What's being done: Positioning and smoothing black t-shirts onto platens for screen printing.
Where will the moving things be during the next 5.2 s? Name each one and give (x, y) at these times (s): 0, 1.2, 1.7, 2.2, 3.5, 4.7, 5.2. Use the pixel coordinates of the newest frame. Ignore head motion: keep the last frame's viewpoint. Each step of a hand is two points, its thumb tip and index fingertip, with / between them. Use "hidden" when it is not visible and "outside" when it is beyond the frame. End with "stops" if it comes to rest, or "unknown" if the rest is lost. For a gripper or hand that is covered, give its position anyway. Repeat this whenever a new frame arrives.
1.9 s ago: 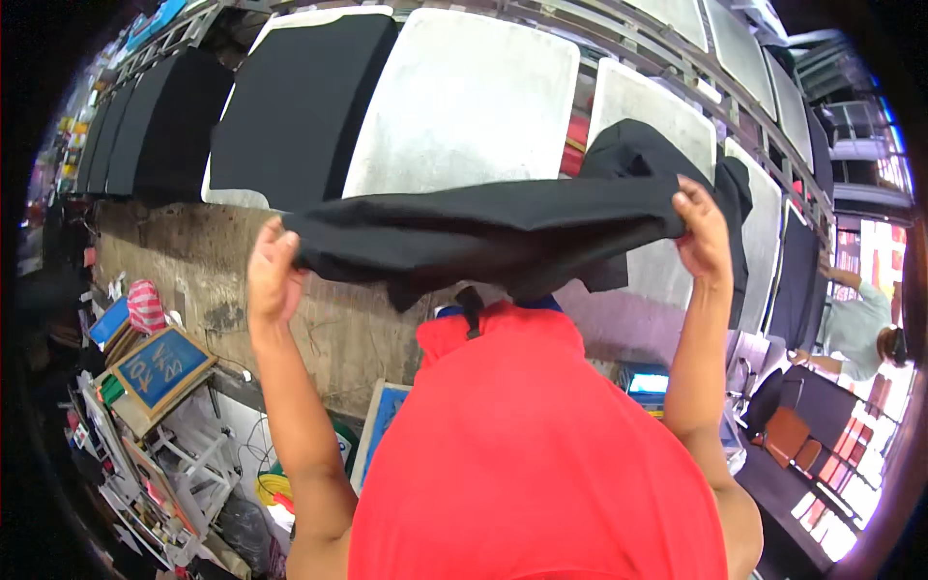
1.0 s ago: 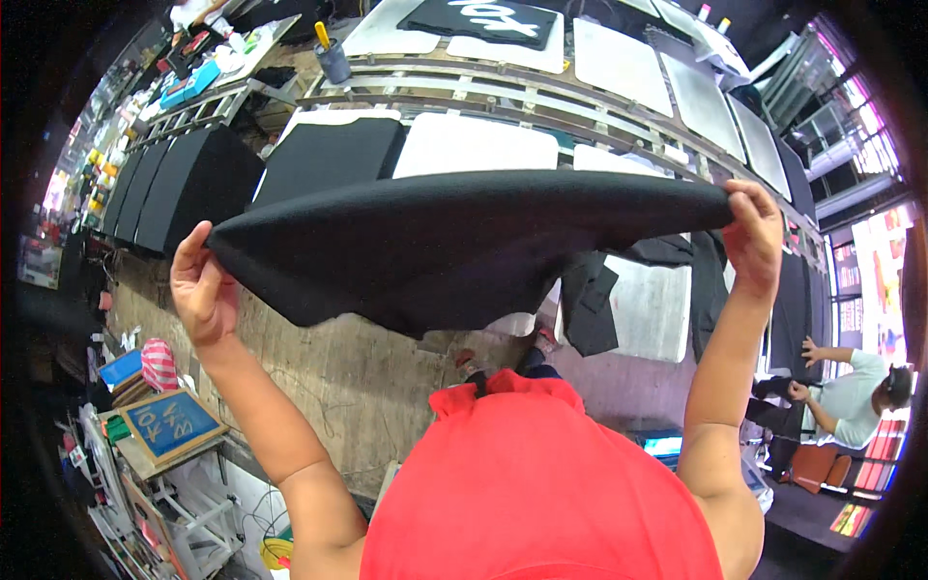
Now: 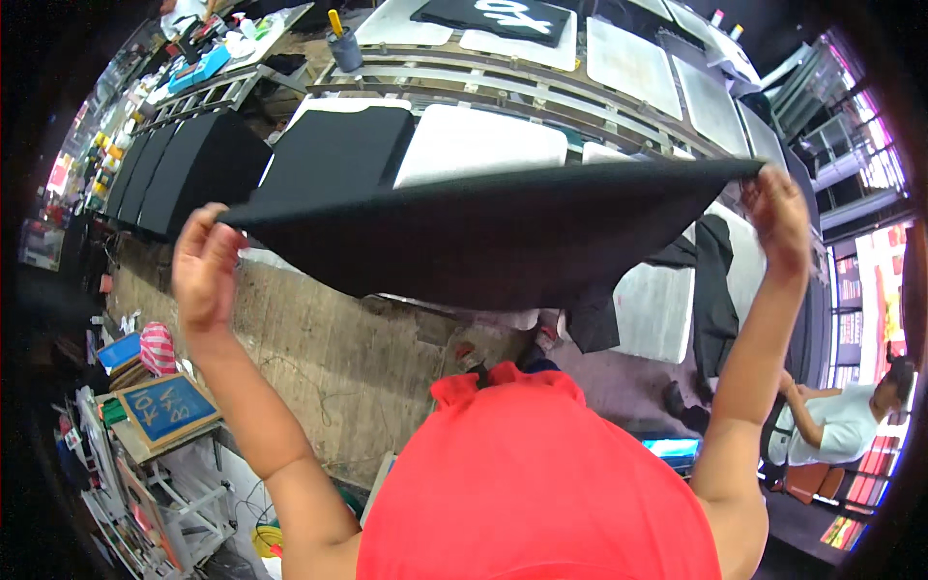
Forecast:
black t-shirt panel: (486, 235) (365, 145) (390, 145) (417, 195) (453, 213) (479, 215) (481, 214)
left hand: (220, 229)/(222, 210) (147, 266)/(144, 270) (336, 301)/(316, 314) (434, 313)/(421, 326) (501, 338)/(495, 343) (543, 340)/(539, 349) (552, 344)/(549, 353)
right hand: (770, 168)/(759, 167) outside (453, 36)/(443, 32) (490, 118)/(485, 115) (550, 131)/(550, 131) (577, 134)/(577, 136) (584, 140)/(584, 143)

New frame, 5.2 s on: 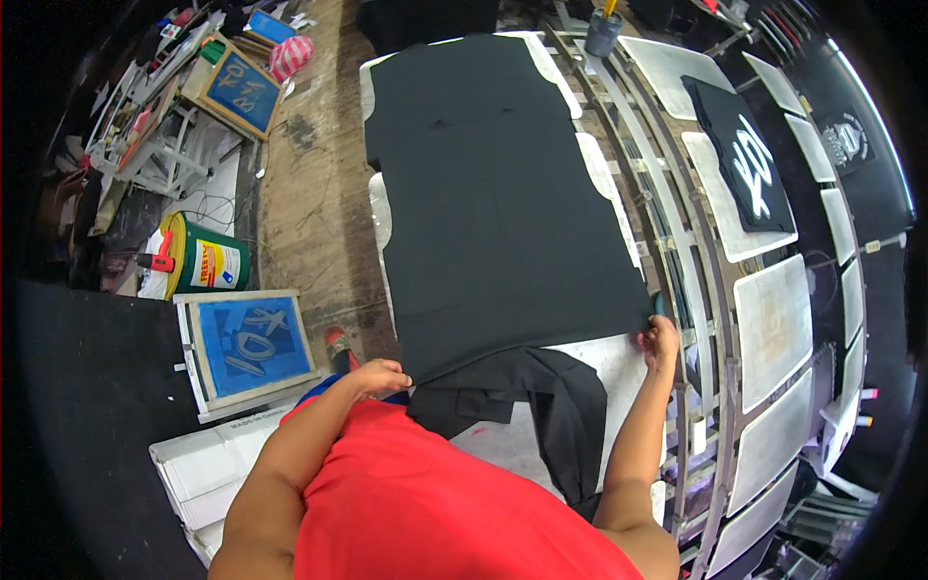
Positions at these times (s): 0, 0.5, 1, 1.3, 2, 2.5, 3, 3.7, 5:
black t-shirt panel: (502, 244) (502, 244) (503, 248) (502, 252) (506, 261) (504, 265) stops
left hand: (410, 379)/(403, 380) (410, 388)/(402, 389) (411, 396)/(402, 397) (410, 399)/(402, 400) (412, 409)/(403, 411) (412, 416)/(404, 416) (416, 419)/(404, 419) (415, 421)/(402, 417) (401, 381)/(390, 384)
right hand: (654, 312)/(653, 314) (656, 320)/(654, 323) (655, 329)/(654, 331) (655, 333)/(654, 336) (655, 344)/(656, 347) (656, 350)/(656, 353) (657, 354)/(657, 360) (657, 355)/(658, 359) (667, 363)/(664, 364)

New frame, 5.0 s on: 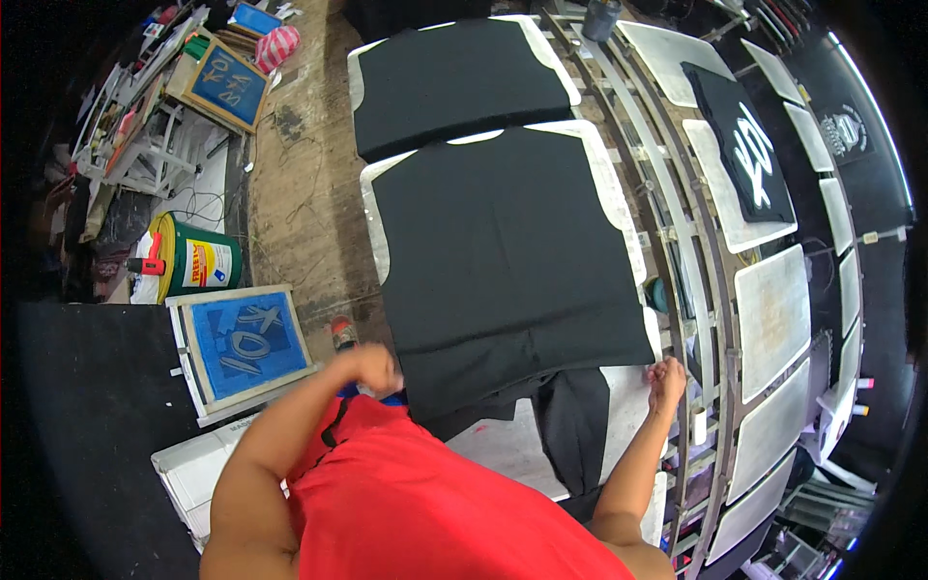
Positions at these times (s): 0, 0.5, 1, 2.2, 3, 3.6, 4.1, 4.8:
black t-shirt panel: (505, 261) (505, 261) (505, 261) (498, 249) (484, 253) (493, 256) (499, 242) (499, 239)
left hand: (400, 379)/(389, 382) (482, 196)/(493, 164) (484, 214)/(502, 183) (486, 219)/(519, 203) (490, 216)/(523, 202) (578, 165)/(594, 162) (621, 247)/(626, 244) (621, 229)/(622, 224)
right hand: (667, 354)/(665, 355) (632, 391)/(644, 378) (505, 329)/(537, 316) (619, 302)/(612, 299) (639, 296)/(645, 293) (639, 306)/(644, 305) (639, 298)/(640, 296) (642, 294)/(644, 294)

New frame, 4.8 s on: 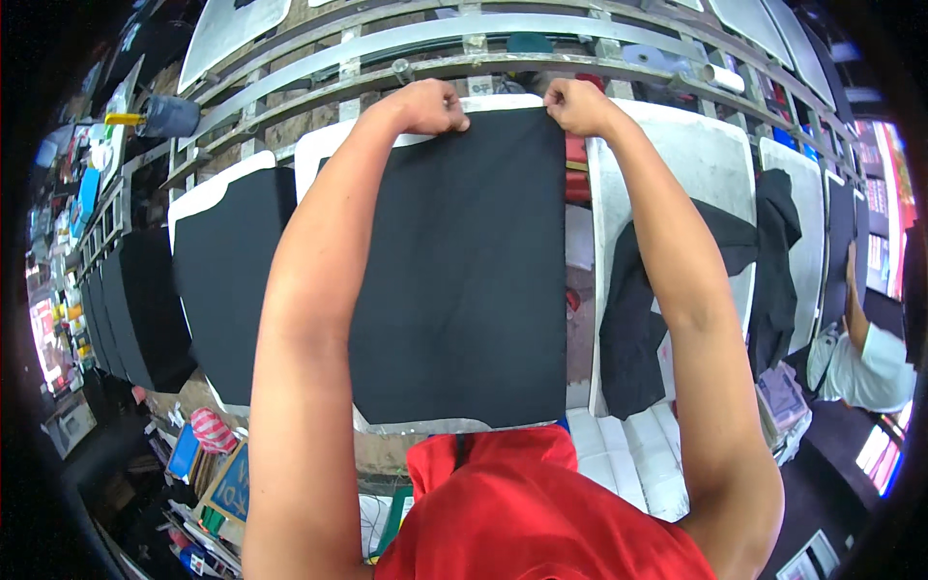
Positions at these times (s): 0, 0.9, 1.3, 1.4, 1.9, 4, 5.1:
left hand: (458, 117)/(450, 113) (323, 160)/(320, 159) (326, 146)/(326, 154) (329, 147)/(329, 153) (308, 278)/(295, 261) (429, 430)/(435, 430) (539, 400)/(528, 392)
right hand: (551, 103)/(551, 99) (556, 102)/(562, 100) (549, 103)/(560, 104) (546, 102)/(559, 101) (579, 314)/(588, 285) (589, 426)/(586, 419) (549, 86)/(545, 57)

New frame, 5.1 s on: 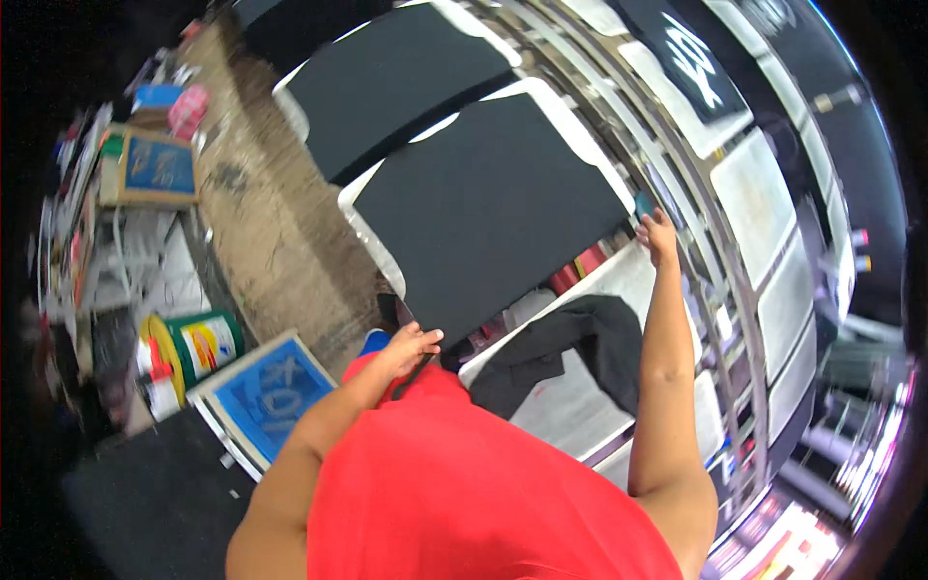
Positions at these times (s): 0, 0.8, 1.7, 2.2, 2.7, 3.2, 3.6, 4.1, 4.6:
black t-shirt panel: (490, 210) (488, 211) (481, 214) (470, 218) (476, 216) (485, 222) (484, 217) (476, 221) (498, 258)
left hand: (439, 332)/(434, 325) (433, 352)/(412, 339) (399, 337)/(384, 332) (369, 183)/(357, 170) (386, 151)/(380, 151) (389, 155)/(385, 156) (389, 159)/(384, 163) (385, 160)/(372, 158) (426, 208)/(413, 190)
right hand: (641, 213)/(655, 205) (632, 208)/(628, 179) (623, 192)/(622, 182) (523, 98)/(518, 84) (518, 95)/(519, 93) (531, 89)/(530, 89) (537, 85)/(535, 85) (517, 97)/(520, 95) (513, 139)/(516, 112)

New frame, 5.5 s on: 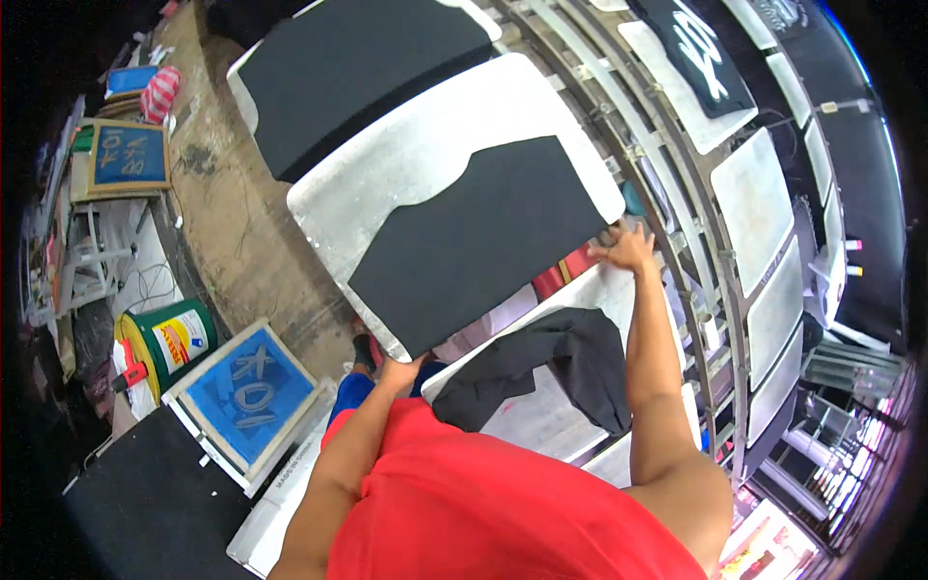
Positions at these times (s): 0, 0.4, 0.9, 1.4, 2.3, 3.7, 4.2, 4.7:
black t-shirt panel: (483, 246) (486, 242) (497, 254) (519, 276) outside (454, 180) (458, 202) (466, 217)
left hand: (427, 348)/(421, 331) (416, 363)/(411, 365) (333, 358)/(345, 339) (339, 406)/(345, 366) unknown
right hand: (589, 253)/(608, 228) (611, 230)/(617, 235) (673, 246)/(643, 203) (729, 269)/(697, 208) unknown

